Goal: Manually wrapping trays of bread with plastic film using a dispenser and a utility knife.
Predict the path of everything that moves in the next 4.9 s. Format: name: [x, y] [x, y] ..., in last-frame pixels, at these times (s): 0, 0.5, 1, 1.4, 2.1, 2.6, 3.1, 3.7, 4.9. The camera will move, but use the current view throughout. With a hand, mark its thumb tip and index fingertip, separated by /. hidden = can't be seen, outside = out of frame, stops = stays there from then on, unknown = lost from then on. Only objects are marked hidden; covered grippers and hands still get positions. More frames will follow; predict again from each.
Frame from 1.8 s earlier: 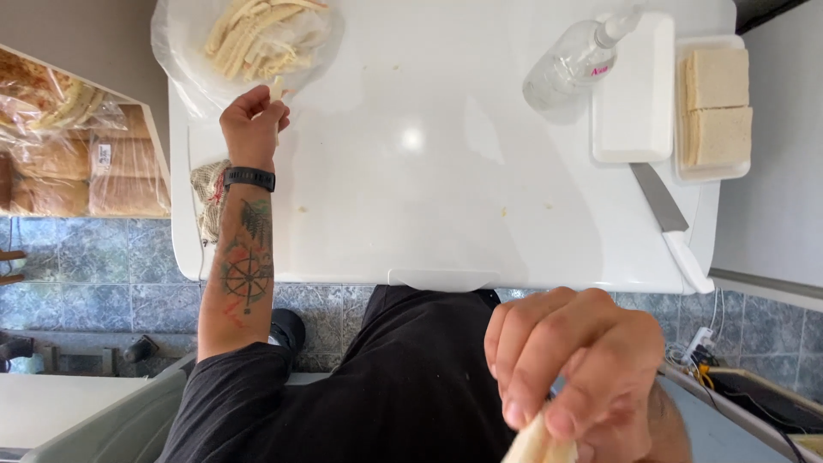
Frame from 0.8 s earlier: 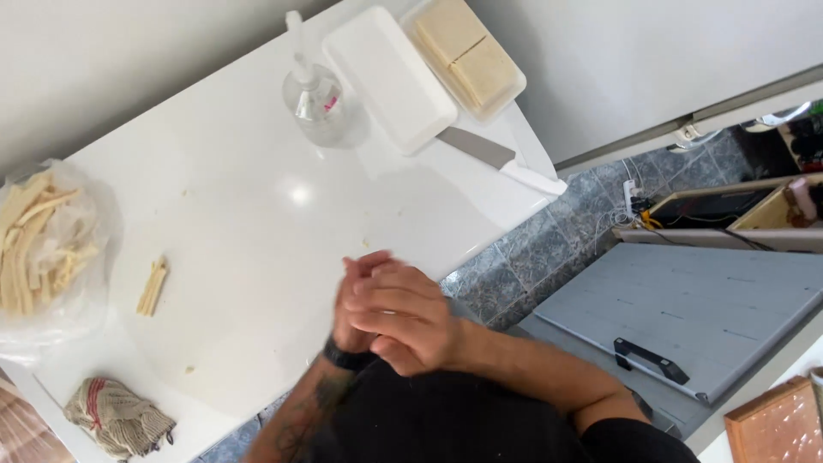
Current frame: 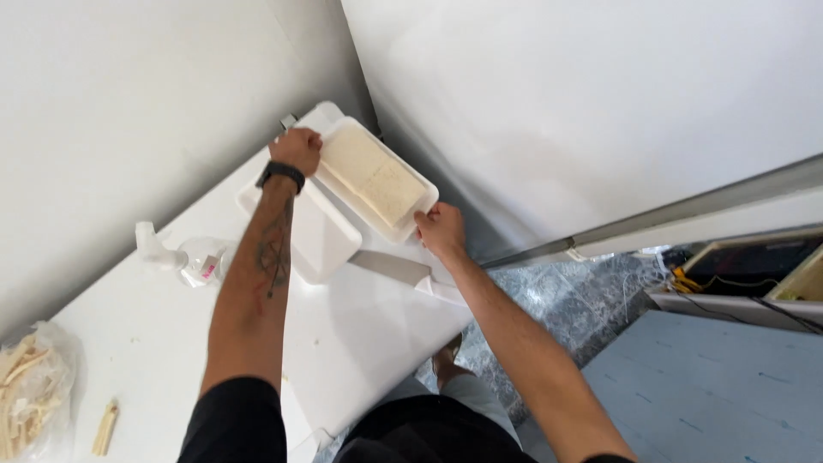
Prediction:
white foam tray of sliced bread: [372, 179] [361, 359] [332, 339] stops
left hand: [317, 146]/[320, 142] [292, 331]/[293, 324] [381, 393]/[381, 382] outside outside outside outside outside unknown
right hand: [416, 220]/[420, 222] [417, 374]/[426, 379] [456, 437]/[461, 439] outside outside outside outside outside outside

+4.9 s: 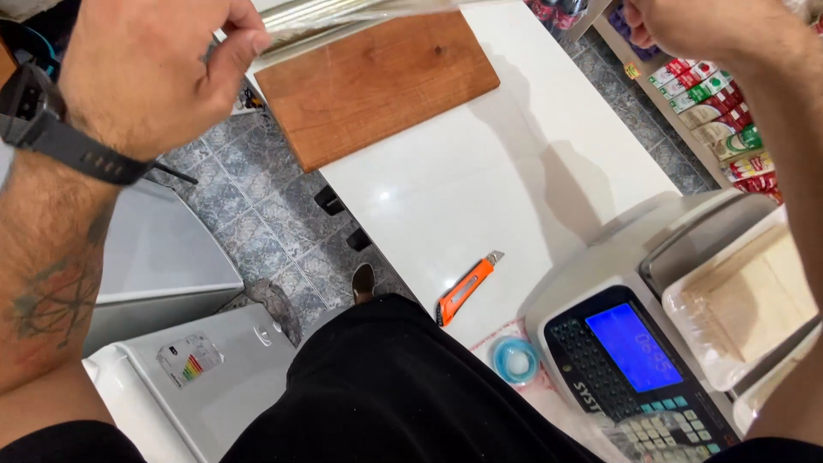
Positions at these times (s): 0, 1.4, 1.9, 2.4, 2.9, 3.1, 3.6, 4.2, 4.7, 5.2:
white foam tray of sliced bread: outside outside outside [171, 320] [368, 82] [381, 65] [390, 71] stops
right hand: outside/[634, 27] [234, 358]/[225, 351] outside/[171, 459] [243, 273]/[236, 270] [438, 64]/[436, 63] [452, 43]/[448, 43] [459, 48]/[464, 44] [498, 98]/[500, 100] [562, 174]/[588, 177] outside

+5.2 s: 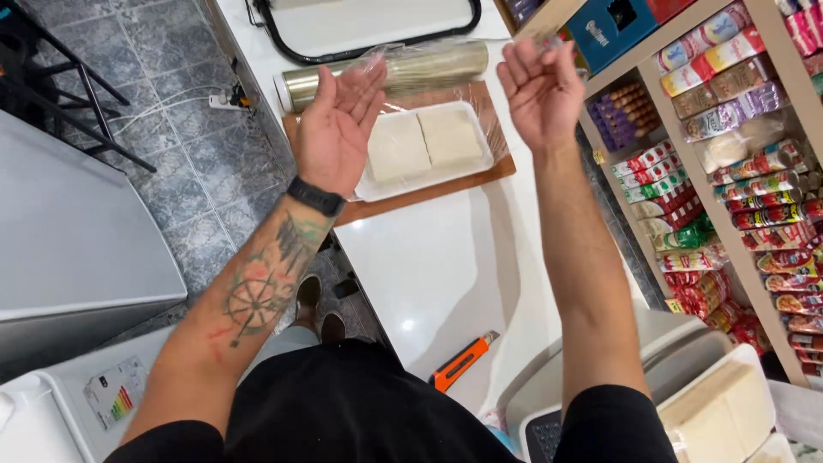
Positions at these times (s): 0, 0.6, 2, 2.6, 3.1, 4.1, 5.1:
white foam tray of sliced bread: [422, 148] [422, 148] [435, 234] [442, 249] stops
orange utility knife: [463, 361] [463, 361] [463, 361] [463, 361] [469, 351] [448, 303] [452, 298]
roll of plastic film: [386, 73] [386, 73] [386, 73] [386, 73] [392, 72] [407, 84] [391, 84]
left hand: [323, 75]/[363, 82] [394, 129]/[385, 113] [361, 226]/[371, 241] [352, 259]/[355, 273] [389, 80]/[375, 65] [394, 113]/[399, 54] [388, 118]/[374, 78]
right hand: [565, 46]/[541, 63] [437, 87]/[431, 108] [493, 204]/[507, 218] [510, 220]/[513, 229] [452, 340]/[473, 362] [437, 286]/[444, 289] [440, 280]/[454, 284]

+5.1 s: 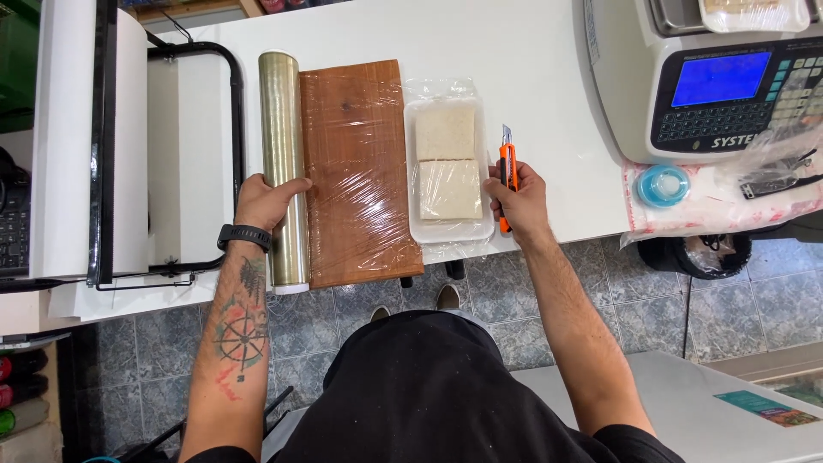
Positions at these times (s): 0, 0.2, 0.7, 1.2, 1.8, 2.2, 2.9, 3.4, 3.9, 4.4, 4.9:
white foam tray of sliced bread: [449, 167] [449, 167] [449, 167] [449, 167] [449, 167] [445, 169] [438, 162] [438, 162] [438, 162] [432, 162] [448, 175]
orange utility knife: [507, 175] [506, 172] [401, 89] [426, 380] [543, 175] [545, 179] [544, 179] [342, 88] [527, 170] [538, 197] [538, 197]
roll of plastic film: [283, 170] [285, 172] [282, 174] [281, 185] [275, 161] [272, 166] [265, 176] stops
left hand: [316, 184]/[270, 182] [315, 185]/[274, 186] [300, 181]/[276, 192] [290, 175]/[273, 185] [292, 172]/[240, 165] [295, 175]/[242, 164] [313, 158]/[301, 137] [315, 134]/[330, 105] [333, 133]/[322, 109] [363, 157]/[354, 121] [356, 156]/[347, 112]
right hand: [487, 183]/[495, 170] [487, 179]/[495, 166] [406, 96]/[405, 93] [428, 377]/[421, 356] [526, 191]/[543, 174] [474, 142]/[481, 151] [529, 204]/[553, 176] [351, 120]/[346, 79] [522, 190]/[536, 162] [412, 142]/[440, 139] [426, 163]/[444, 149]

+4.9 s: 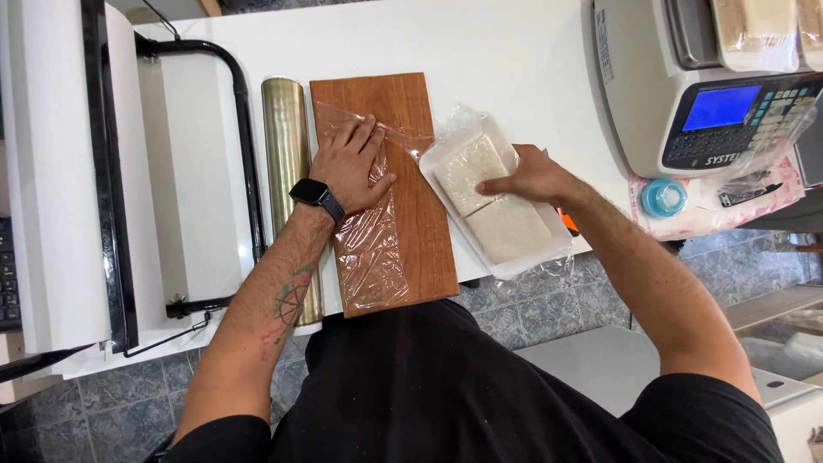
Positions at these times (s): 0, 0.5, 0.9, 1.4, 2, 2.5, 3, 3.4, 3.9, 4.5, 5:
white foam tray of sliced bread: [495, 199] [543, 277] [558, 311] [588, 381] [599, 432] [610, 446] [608, 445] [606, 431] [599, 432] [703, 402] outside
left hand: [393, 178]/[381, 131] [403, 178]/[383, 112] [450, 260]/[505, 279] [499, 252]/[545, 249] [589, 350]/[583, 359] [576, 336]/[567, 342] [551, 332]/[556, 342] [572, 362]/[574, 375] [603, 337]/[597, 371] [671, 312]/[672, 346] outside
right hand: [480, 190]/[489, 173] [528, 261]/[528, 249] [570, 283]/[565, 274] [581, 377]/[583, 354] [614, 389]/[589, 403] [631, 389]/[591, 397] [627, 391]/[589, 408] [635, 378]/[588, 373] [632, 369]/[598, 346] [665, 441]/[654, 410] outside

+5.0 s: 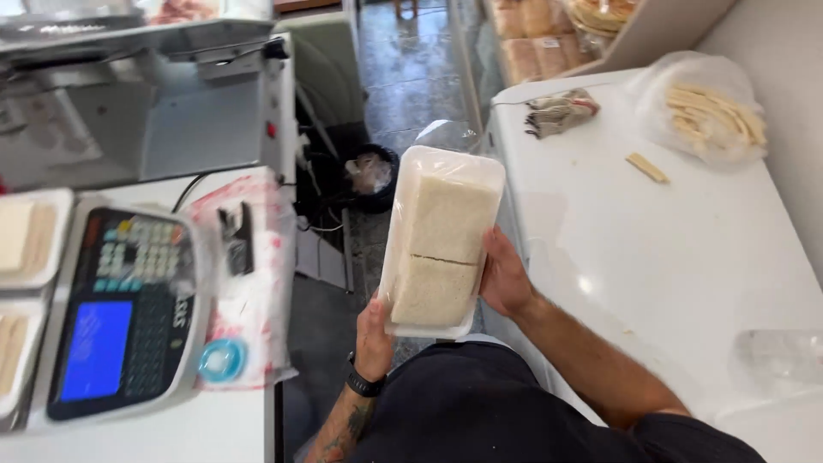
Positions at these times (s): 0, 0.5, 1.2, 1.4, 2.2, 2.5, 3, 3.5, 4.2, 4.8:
white foam tray of sliced bread: [441, 244] [526, 222] [524, 174] [515, 190] [533, 221] [538, 228] [538, 221] [536, 171] [521, 147] [359, 263]
left hand: [372, 296]/[409, 279] [470, 172]/[471, 183] [540, 83]/[526, 101] [544, 78]/[540, 86] [555, 83]/[551, 92] [553, 145]/[544, 155] [525, 184]/[523, 187] [563, 116]/[559, 140] [438, 136]/[470, 159] [359, 282]/[360, 285]
right hand: [487, 229]/[455, 220] [542, 175]/[508, 202] [564, 150]/[537, 153] [564, 167]/[540, 170] [585, 201]/[550, 201] [587, 208]/[554, 207] [586, 164]/[556, 161] [573, 105]/[554, 124] [499, 99]/[493, 121] [399, 198]/[383, 205]

